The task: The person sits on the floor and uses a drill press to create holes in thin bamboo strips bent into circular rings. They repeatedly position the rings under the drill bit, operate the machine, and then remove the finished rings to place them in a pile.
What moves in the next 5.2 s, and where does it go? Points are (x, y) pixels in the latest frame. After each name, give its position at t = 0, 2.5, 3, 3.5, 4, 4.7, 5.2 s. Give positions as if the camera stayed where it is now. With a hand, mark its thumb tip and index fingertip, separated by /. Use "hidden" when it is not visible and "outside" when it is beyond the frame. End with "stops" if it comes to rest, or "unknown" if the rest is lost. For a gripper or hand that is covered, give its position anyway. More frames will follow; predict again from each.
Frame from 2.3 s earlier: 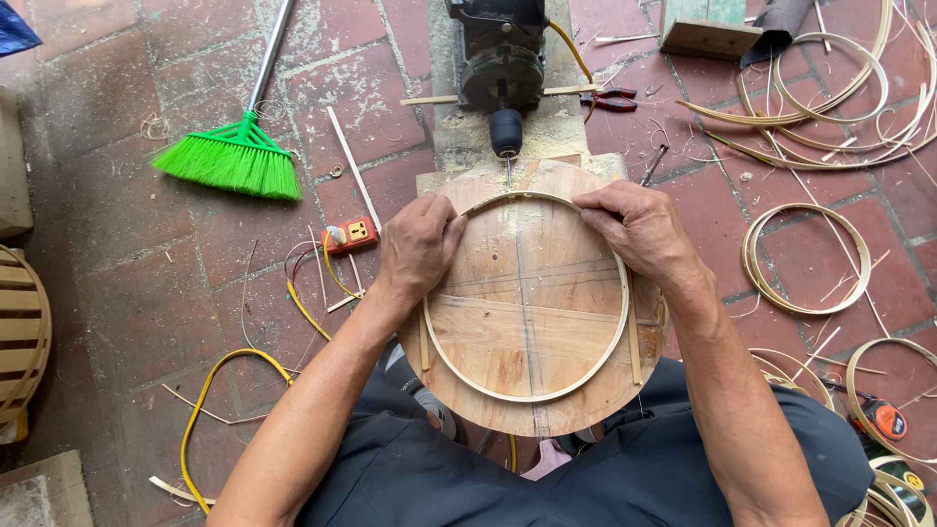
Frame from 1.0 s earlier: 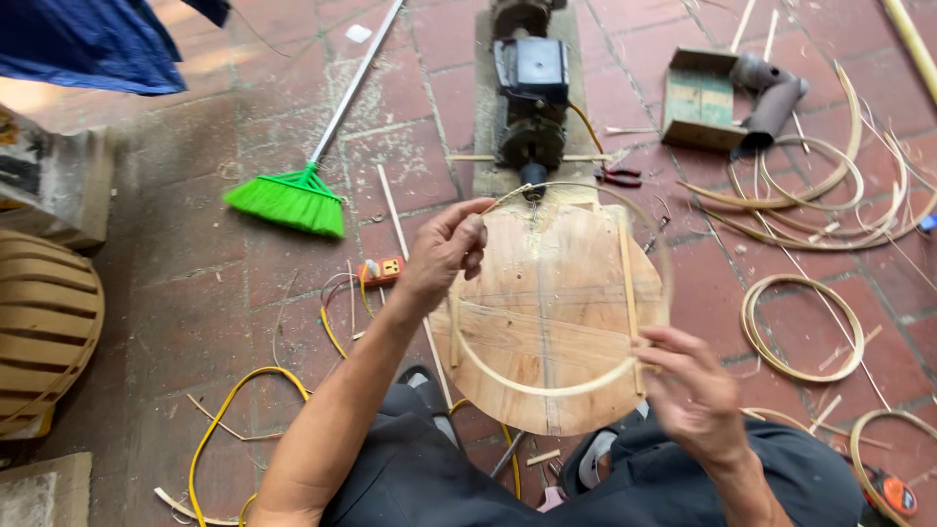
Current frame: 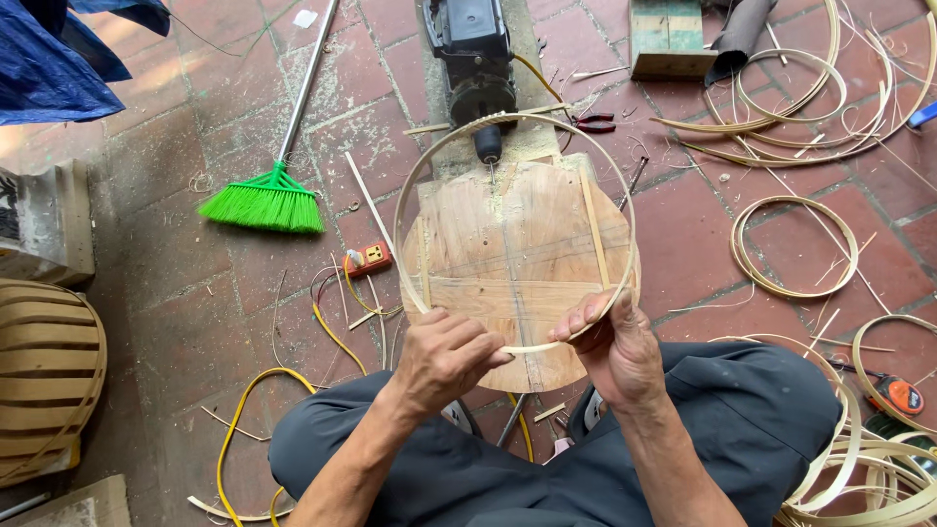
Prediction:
bamboo ring: (515, 231) hidden hidden (355, 217) (255, 147) (228, 217) (238, 202)
thin bamboo stick: hidden (800, 330) (786, 344) (863, 333) (456, 259) (400, 260) (418, 265)
right hand: (632, 298)/(594, 319) (861, 295)/(886, 286) (783, 314)/(799, 323) (897, 323)/(902, 333) (497, 290)/(495, 283) (462, 322)/(467, 327) (468, 314)/(471, 316)

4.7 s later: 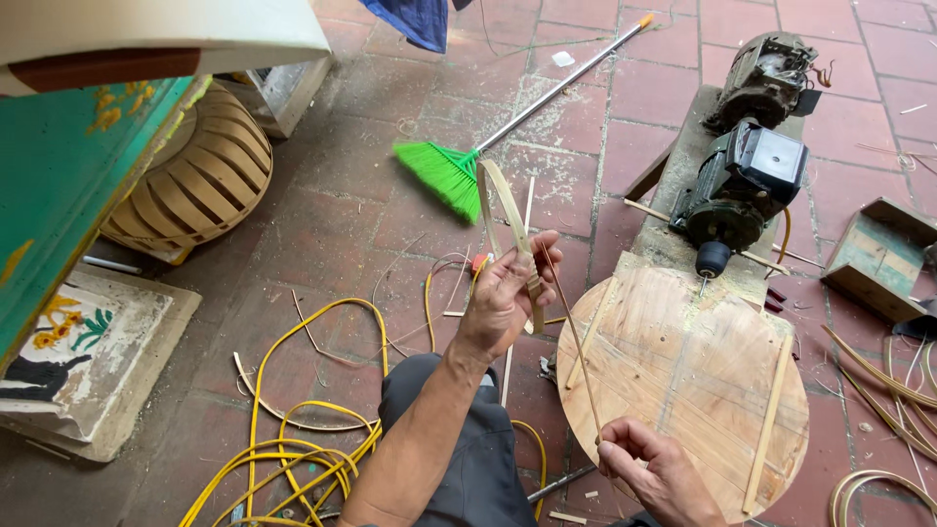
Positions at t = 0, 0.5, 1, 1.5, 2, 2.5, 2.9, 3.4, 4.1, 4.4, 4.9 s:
bamboo ring: (508, 242) (530, 239) (548, 217) (522, 255) (542, 249) (536, 213) (556, 207) (501, 270) (523, 246) (521, 246) (497, 265)
thin bamboo stick: (577, 348) (584, 361) (607, 378) (650, 368) (624, 368) (613, 363) (659, 337) (606, 368) (582, 361) (583, 362) (558, 349)
left hand: (523, 256)/(553, 238) (542, 260)/(575, 242) (583, 295)/(601, 269) (514, 261)/(541, 232) (537, 270)/(557, 232) (540, 268)/(559, 248) (542, 270)/(559, 264) (481, 253)/(500, 229) (547, 281)/(567, 248) (549, 277)/(568, 256) (485, 248)/(503, 234)
right hand: (602, 445)/(601, 451) (607, 438)/(604, 441) (615, 369)/(603, 362) (652, 380)/(640, 379) (628, 374)/(617, 370) (618, 371)/(607, 369) (665, 349)/(651, 343) (606, 373)/(598, 374) (581, 351)/(573, 357) (583, 351)/(575, 357) (559, 349)/(556, 352)

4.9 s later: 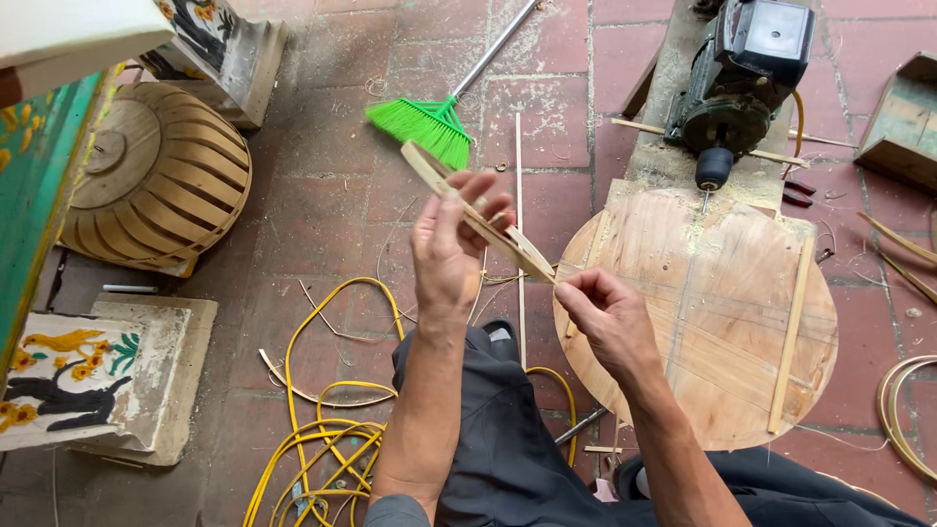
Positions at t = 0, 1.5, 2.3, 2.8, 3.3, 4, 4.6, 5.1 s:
bamboo ring: (479, 212) (437, 198) (447, 178) (452, 157) (472, 177) (471, 213) (378, 193) (584, 206)
thin bamboo stick: (562, 288) (614, 272) (599, 271) (570, 267) (558, 276) (531, 272) hidden hidden
left hand: (461, 197)/(479, 177) (433, 162)/(447, 135) (451, 170)/(438, 115) (462, 168)/(464, 133) (437, 178)/(440, 147) (393, 197)/(400, 166) (356, 237)/(352, 212) (643, 257)/(636, 207)
right hand: (564, 289)/(562, 293) (626, 272)/(621, 275) (608, 275)/(605, 280) (588, 285)/(586, 291) (564, 282)/(564, 291) (539, 270)/(541, 272) outside outside/(905, 451)

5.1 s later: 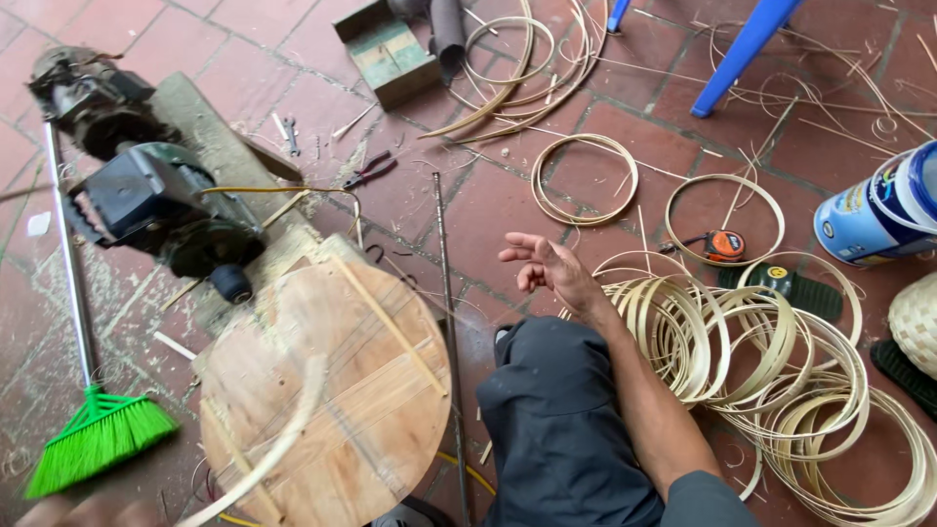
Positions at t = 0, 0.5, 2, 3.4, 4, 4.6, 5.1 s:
bamboo ring: (161, 366) (486, 236) (468, 142) stops
bamboo ring: hidden hidden (810, 203) (310, 358) (373, 396) (357, 422) (389, 408)
left hand: (3, 477)/outside (410, 254)/(412, 232) (187, 410)/(200, 397) (187, 362)/(191, 332) (276, 348)/(273, 341) (277, 360)/(261, 373) (296, 343)/(290, 368)
right hand: (538, 243)/(509, 234) (578, 254)/(594, 211) outside (325, 269)/(301, 239) (288, 332)/(305, 309) (263, 353)/(287, 325) (281, 337)/(309, 314)

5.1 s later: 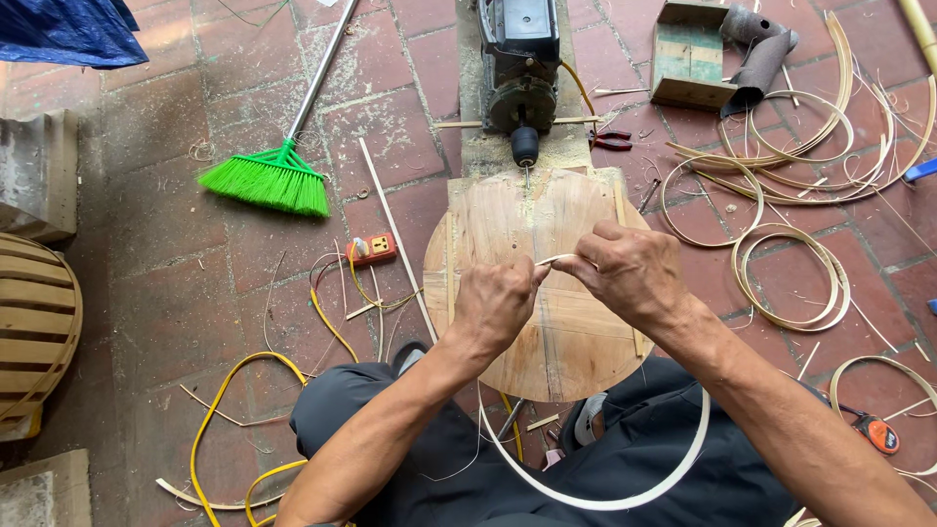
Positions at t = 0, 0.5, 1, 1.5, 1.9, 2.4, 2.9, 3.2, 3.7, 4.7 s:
bamboo ring: (591, 381) (586, 342) (570, 309) (539, 210) (512, 171) (448, 121) (549, 275) (552, 301) (550, 281) (545, 272)
left hand: (545, 270)/(520, 284) (524, 261)/(520, 255) (499, 239)/(504, 222) (422, 185)/(425, 164) (394, 169)/(395, 145) (337, 173)/(326, 146) (482, 230)/(479, 214) (472, 251)/(463, 237) (472, 224)/(470, 217) (484, 211)/(475, 210)
right hand: (556, 262)/(588, 262) (619, 264)/(616, 246) (628, 249)/(627, 212) (656, 266)/(617, 273) (596, 283)/(575, 261) (468, 433)/(477, 429) (620, 218)/(624, 199) (600, 227)/(611, 207) (614, 240)/(619, 216) (581, 197)/(585, 194)

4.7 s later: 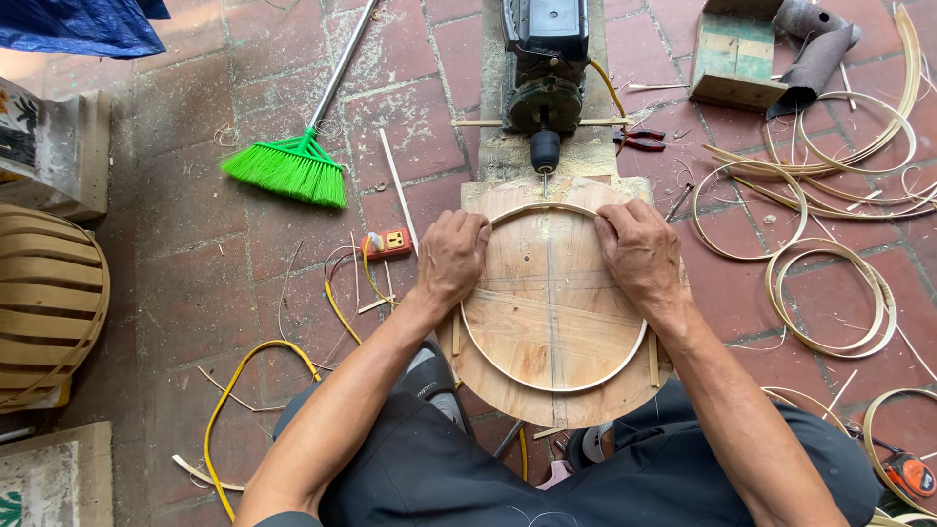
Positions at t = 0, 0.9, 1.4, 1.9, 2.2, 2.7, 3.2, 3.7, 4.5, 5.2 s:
left hand: (492, 229)/(482, 227) (514, 215)/(502, 192) (528, 208)/(522, 193) (535, 203)/(521, 194) (534, 205)/(520, 196) (535, 202)/(521, 196) (536, 198)/(520, 192) (495, 223)/(488, 219) (516, 226)/(498, 217) (506, 218)/(492, 212)
right hand: (597, 219)/(602, 215) (601, 217)/(605, 212) (577, 213)/(585, 193) (567, 202)/(577, 196) (567, 201)/(576, 196) (565, 199)/(575, 196) (565, 195)/(574, 189) (610, 229)/(617, 207) (586, 218)/(588, 211) (588, 215)/(586, 203)

